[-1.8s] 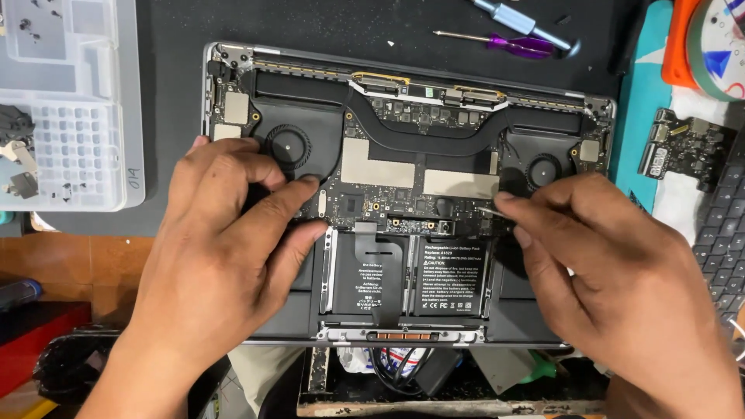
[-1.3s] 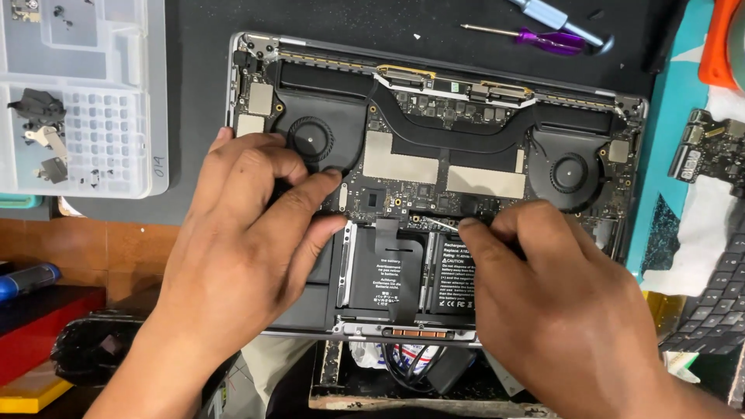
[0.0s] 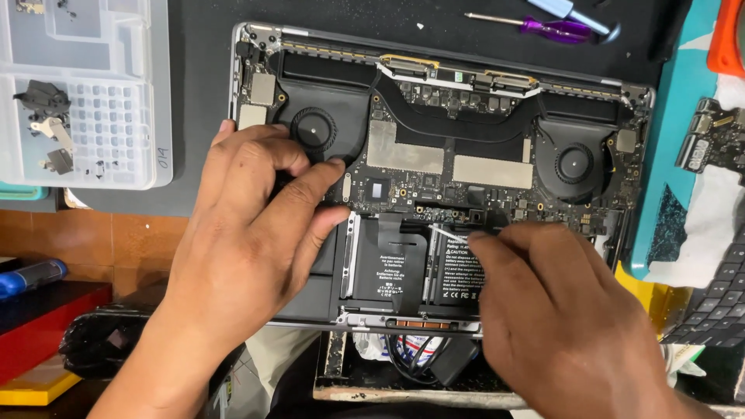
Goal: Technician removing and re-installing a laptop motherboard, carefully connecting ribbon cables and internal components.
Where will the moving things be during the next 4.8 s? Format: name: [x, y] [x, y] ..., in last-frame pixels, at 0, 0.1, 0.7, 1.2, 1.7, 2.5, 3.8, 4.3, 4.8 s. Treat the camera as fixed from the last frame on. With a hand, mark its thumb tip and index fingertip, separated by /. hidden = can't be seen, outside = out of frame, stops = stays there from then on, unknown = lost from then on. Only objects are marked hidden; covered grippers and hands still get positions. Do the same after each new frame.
black-handled precision screwdriver: [461, 237] [463, 245] [538, 264] [519, 258] [484, 224] [501, 231] [484, 222] [483, 218] [489, 217]
laptop motherboard: [448, 163] [450, 164] [439, 177] [448, 195] [446, 187] [447, 172] stops
left hand: [344, 211]/[335, 166] [346, 211]/[336, 166] [344, 209]/[332, 172] [347, 204]/[314, 184] [345, 205]/[333, 169] [351, 203]/[338, 162] stops
right hand: [498, 264]/[475, 242] [500, 272]/[480, 247] [539, 288]/[547, 257] [534, 296]/[539, 265] [502, 242]/[503, 230] [521, 228]/[496, 239] [509, 231]/[504, 214] [520, 213]/[496, 219] [535, 217]/[498, 227]

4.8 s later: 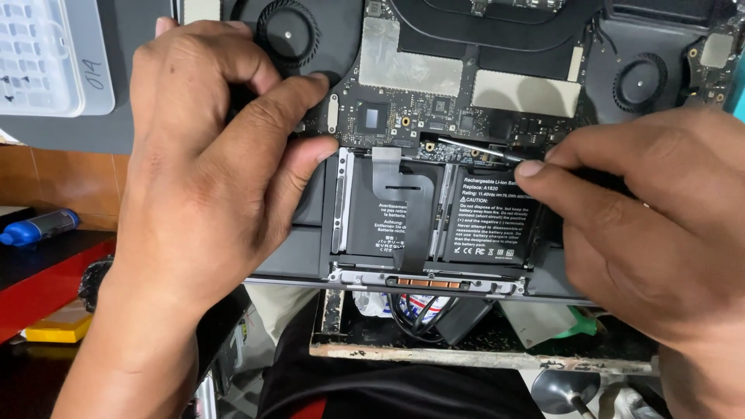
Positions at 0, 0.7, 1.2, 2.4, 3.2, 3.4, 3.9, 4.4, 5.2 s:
black-handled precision screwdriver: [514, 157] [506, 164] [513, 174] [520, 165] [435, 160] [436, 158] [434, 157] [419, 162] [532, 179]
laptop motherboard: [468, 81] [467, 79] [466, 78] [463, 82] [437, 83] [432, 85] [431, 84] [409, 84] [452, 72]
left hand: [331, 137]/[316, 78] [331, 133]/[315, 79] [329, 135]/[313, 75] [331, 134]/[314, 81] [317, 145]/[301, 89] [314, 145]/[300, 90] [312, 148]/[301, 91] [317, 147]/[301, 91] [317, 142]/[303, 78]
right hand: [576, 156]/[526, 170] [549, 169]/[528, 151] [530, 198]/[530, 154] [541, 180]/[537, 151] [455, 138]/[443, 134] [463, 135]/[452, 134] [455, 136]/[452, 136] [453, 146]/[478, 147] [517, 163]/[537, 161]

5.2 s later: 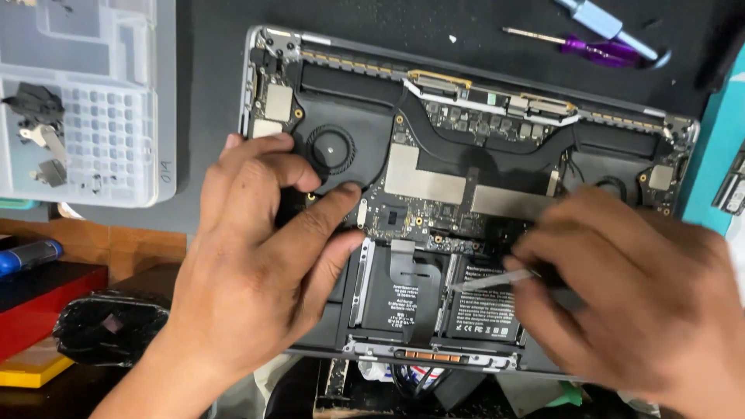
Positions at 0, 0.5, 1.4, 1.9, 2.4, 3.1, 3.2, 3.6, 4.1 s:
black-handled precision screwdriver: [530, 274] [578, 361] [450, 361] [449, 397] [458, 341] [469, 274] [462, 268] [462, 246] [429, 245]
laptop motherboard: [469, 194] [473, 191] [465, 192] [466, 196] [469, 193] [464, 193] [466, 192] [463, 187] [405, 168]
black ribbon cable: [427, 293] [427, 293] [436, 348] [428, 377] [443, 388] [432, 294] stops
left hand: [359, 238]/[350, 188] [358, 238]/[351, 186] [354, 235]/[349, 191] [352, 236]/[356, 193] [320, 246]/[331, 202] [324, 227]/[318, 188] [324, 229]/[318, 189] [314, 243]/[310, 187] [264, 276]/[270, 235]
right hand: [517, 259]/[533, 258] [527, 327]/[526, 284] [441, 336]/[424, 315] [433, 403]/[422, 337] [433, 379]/[433, 355] [457, 244]/[449, 239] [480, 254]/[466, 252] [476, 245]/[467, 232] [394, 255]/[396, 200]

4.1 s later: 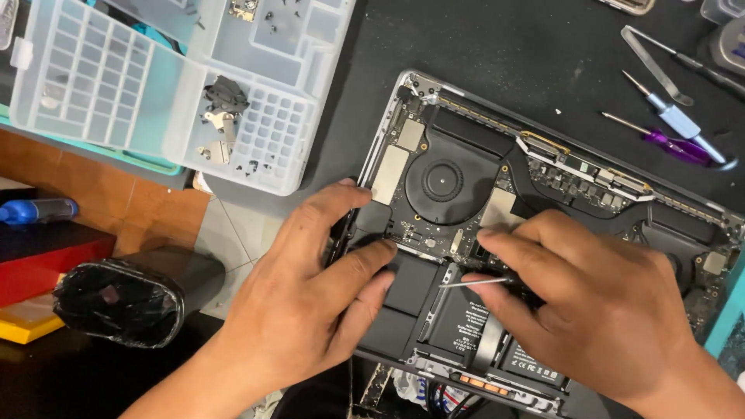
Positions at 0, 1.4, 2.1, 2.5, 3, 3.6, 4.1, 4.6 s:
black-handled precision screwdriver: [510, 282] [554, 305] outside [741, 378] outside [739, 358] [737, 358] [733, 359]
laptop motherboard: [514, 212] [546, 230] [568, 245] [540, 248] [545, 245] stops
left hand: [385, 280]/[389, 245] [395, 275]/[408, 227] [457, 254]/[451, 224] [476, 297]/[504, 261] [490, 296]/[508, 251] [568, 335]/[586, 293] [566, 332]/[576, 314] [555, 337]/[559, 299]
right hand: [473, 284]/[484, 237] [521, 298]/[526, 249] [594, 369]/[592, 365] [683, 351]/[706, 318] [686, 328]/[716, 336] [669, 358]/[699, 311] [666, 343]/[700, 308] [693, 353]/[698, 310]

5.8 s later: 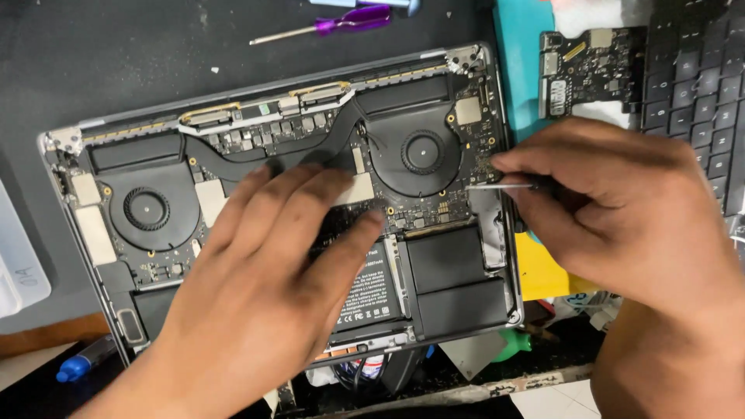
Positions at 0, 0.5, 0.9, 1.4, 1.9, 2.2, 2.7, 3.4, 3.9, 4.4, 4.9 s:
black-handled precision screwdriver: [536, 185] [539, 179] [556, 159] [549, 159] [545, 171] [565, 170] [551, 175] [524, 188] stops
laptop motherboard: [285, 165] [382, 220] [433, 198] [425, 198] [431, 208] [419, 214] [289, 201] [294, 200] [299, 199] [306, 196] [291, 197]
left hand: [356, 248]/[373, 210] [313, 238]/[375, 210] [308, 212]/[326, 202] [339, 207]/[335, 189] [372, 227]/[338, 223] [338, 212]/[362, 215] [423, 206]/[421, 204] [464, 210]/[447, 188] [450, 200]/[448, 204] [434, 219]/[460, 214] [449, 219]/[456, 221]
right hand: [509, 179]/[498, 164] [505, 175]/[501, 157] [518, 161]/[513, 135] [512, 159]/[508, 130] [510, 170]/[507, 143] [527, 166]/[525, 141] [521, 182]/[530, 155] [563, 198]/[539, 185] [565, 193]/[530, 183] [554, 179]/[546, 192] [548, 186]/[533, 186]

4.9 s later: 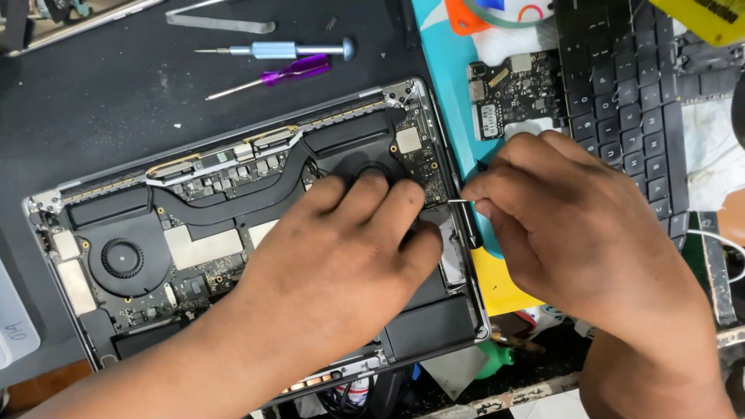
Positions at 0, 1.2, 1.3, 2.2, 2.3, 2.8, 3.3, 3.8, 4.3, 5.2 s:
black-handled precision screwdriver: [466, 201] [475, 181] [478, 196] [447, 227] [448, 229] [444, 215] [451, 214] [367, 280] [334, 263] [327, 263]
laptop motherboard: [244, 236] [241, 235] [239, 236] [239, 235] [242, 234] [239, 236] [244, 236] [215, 240] [217, 241] [209, 241]
left hand: [397, 242]/[403, 243] [398, 241]/[407, 228] [401, 249]/[412, 225] [108, 336]/[104, 301] [114, 339]/[105, 308] [157, 334]/[110, 274] [159, 331]/[111, 271] [100, 331]/[82, 296] [99, 325]/[85, 299] [74, 339]/[84, 301]
right hand: [489, 203]/[477, 204] [507, 189]/[499, 181] [486, 208]/[471, 182] [455, 230]/[422, 175] [453, 229]/[424, 182] [448, 212]/[417, 162] [450, 208]/[427, 169] [353, 269]/[335, 218] [324, 253]/[305, 208] [326, 254]/[287, 209]

